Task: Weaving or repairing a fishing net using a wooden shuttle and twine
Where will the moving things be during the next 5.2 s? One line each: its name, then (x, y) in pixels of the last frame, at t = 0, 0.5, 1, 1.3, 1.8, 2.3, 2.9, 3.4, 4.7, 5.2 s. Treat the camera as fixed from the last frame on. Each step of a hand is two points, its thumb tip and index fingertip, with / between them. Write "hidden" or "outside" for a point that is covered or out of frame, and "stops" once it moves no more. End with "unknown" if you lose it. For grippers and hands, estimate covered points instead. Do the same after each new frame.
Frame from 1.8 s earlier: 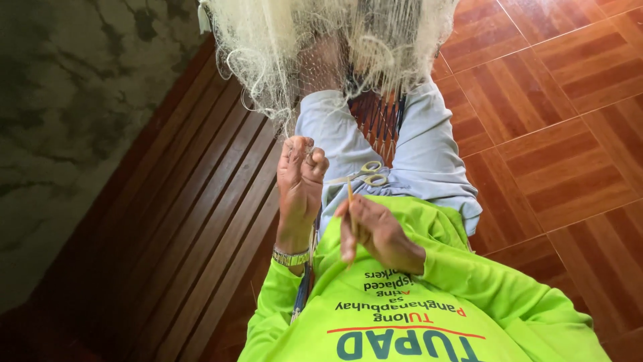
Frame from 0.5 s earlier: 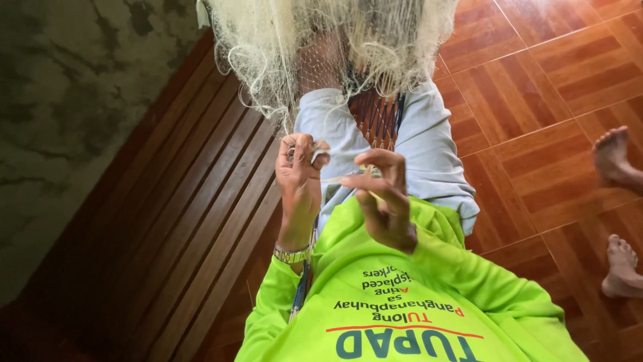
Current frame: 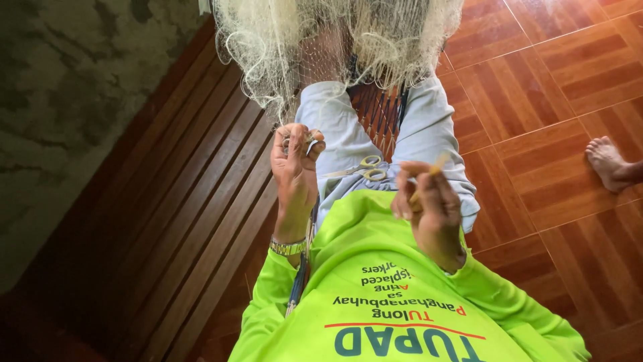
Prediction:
wooden netting shuttle: (427, 181) (405, 230) (411, 228) (417, 214) (420, 209) (427, 202) (375, 144) (340, 138) (353, 251) (371, 204)
left hand: (295, 129)/(300, 131) (293, 128)/(299, 128) (284, 127)/(292, 126) (282, 128)/(289, 129) (312, 138)/(310, 130) (307, 137)/(310, 129) (304, 139)/(305, 132) (305, 140)/(305, 134) (309, 138)/(310, 136) (295, 136)/(299, 134)
right hand: (429, 178)/(404, 163) (387, 222)/(374, 214) (401, 224)/(390, 220) (409, 211)/(401, 206) (404, 208)/(405, 206) (413, 199)/(412, 195) (378, 148)/(359, 136) (343, 143)/(333, 132) (340, 244)/(329, 237) (370, 185)/(361, 180)

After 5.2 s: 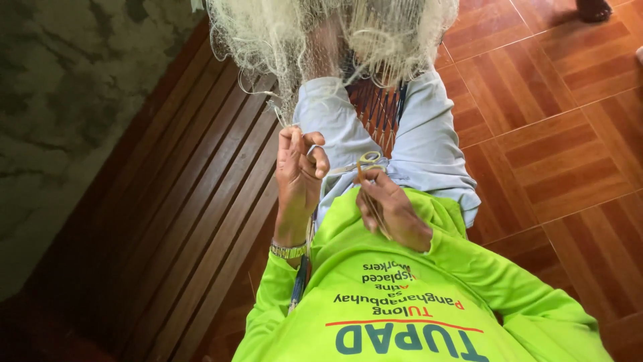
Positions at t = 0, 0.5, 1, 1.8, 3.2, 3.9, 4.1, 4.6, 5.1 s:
wooden netting shuttle: (370, 201) (350, 158) (352, 169) (450, 191) (362, 141) (330, 134) (328, 138) (322, 183) (366, 194)
left hand: (291, 135)/(295, 133) (303, 142)/(306, 137) (309, 141)/(313, 137) (307, 134)/(310, 130) (299, 141)/(304, 137) (308, 141)/(312, 139) (318, 142)/(321, 139) (315, 140)/(315, 139) (300, 136)/(305, 135)
right hand: (368, 182)/(359, 178) (351, 160)/(339, 155) (350, 167)/(342, 159) (468, 183)/(431, 164) (362, 141)/(347, 129) (333, 136)/(322, 124) (328, 148)/(339, 132) (318, 193)/(341, 179) (370, 184)/(361, 178)

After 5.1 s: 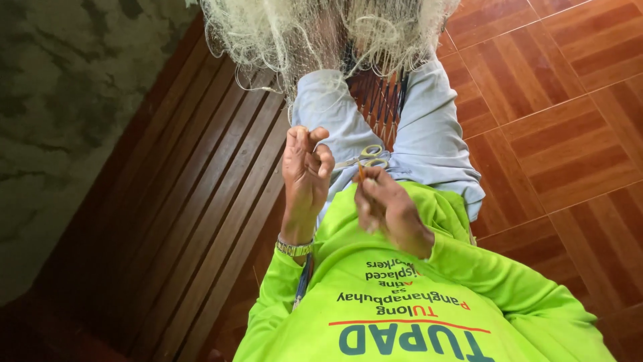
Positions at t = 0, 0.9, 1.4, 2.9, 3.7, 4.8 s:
white fishing net: (323, 36) (320, 30) (320, 36) (320, 34) (312, 46) (325, 43)
wooden netting shuttle: (365, 191) (395, 180) (467, 200) (450, 159) (335, 126) (330, 149)
left hand: (296, 134)/(300, 133) (303, 131)/(307, 129) (299, 126)/(306, 124) (307, 123)/(310, 124) (307, 132)/(311, 131) (325, 141)/(327, 134)
right hand: (369, 181)/(359, 176) (371, 158)/(353, 151) (469, 197)/(441, 174) (455, 148)/(443, 130) (341, 123)/(330, 122) (329, 138)/(323, 130)

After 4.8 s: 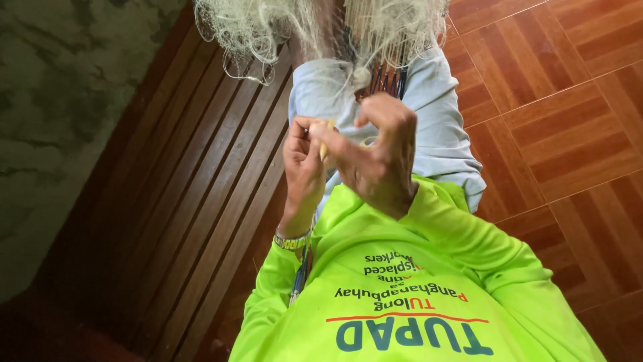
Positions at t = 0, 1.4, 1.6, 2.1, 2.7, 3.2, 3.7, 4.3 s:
white fishing net: (320, 32) (322, 26) (318, 20) (325, 29) (312, 31) (307, 43) (317, 28) (315, 30)
wooden netting shuttle: (325, 143) (360, 154) (397, 162) (480, 179) (448, 130) (441, 155) hidden hidden
left hand: (322, 134)/(323, 127) (307, 124)/(308, 121) (293, 116)/(299, 113) (268, 114)/(280, 114) (272, 124)/(274, 126) (231, 146)/(223, 141) (266, 145)/(269, 141) (276, 147)/(281, 143)
right hand: (324, 132)/(318, 123) (342, 153)/(338, 142) (364, 174)/(345, 154) (486, 169)/(467, 186) (393, 149)/(404, 150) (371, 157)/(373, 149) (377, 160)/(368, 146) (368, 154)/(364, 134)

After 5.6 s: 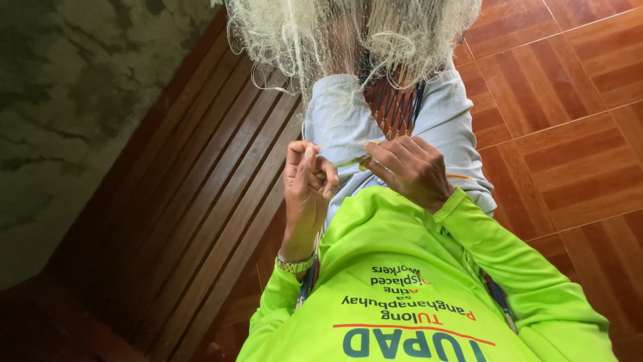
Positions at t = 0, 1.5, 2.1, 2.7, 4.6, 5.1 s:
white fishing net: (347, 42) (341, 42) (356, 34) (359, 20) (348, 9) (330, 17)
wooden netting shuttle: (450, 176) hidden hidden (537, 141) hidden hidden
left hand: (305, 152)/(310, 149) (247, 147)/(252, 147) (357, 153)/(358, 152) (497, 167)/(500, 160) (293, 69)/(310, 53) (40, 167)/(40, 140)
right hand: (369, 161)/(364, 145) (404, 205)/(404, 203) (471, 164)/(457, 173) (496, 118)/(491, 117) unknown

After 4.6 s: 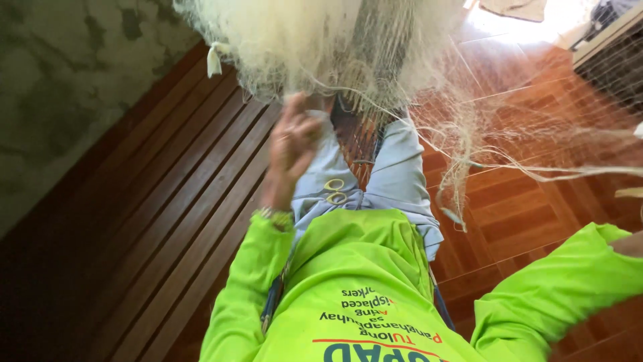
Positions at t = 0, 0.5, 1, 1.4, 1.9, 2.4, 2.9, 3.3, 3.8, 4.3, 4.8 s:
white fishing net: (337, 55) (318, 59) (288, 69) (272, 65) (262, 86) (267, 78) (265, 82) (301, 89) (317, 79) (319, 73) (321, 74)
wooden netting shuttle: hidden hidden hidden (485, 78) (425, 104) (364, 130) (302, 157) (399, 183) (426, 204) stops
left hand: (284, 101)/(300, 88) outside/(2, 150) outside outside outside (6, 212)/outside outside outside (32, 107)/(43, 111) (25, 109)/(40, 107) (37, 110)/(36, 91)

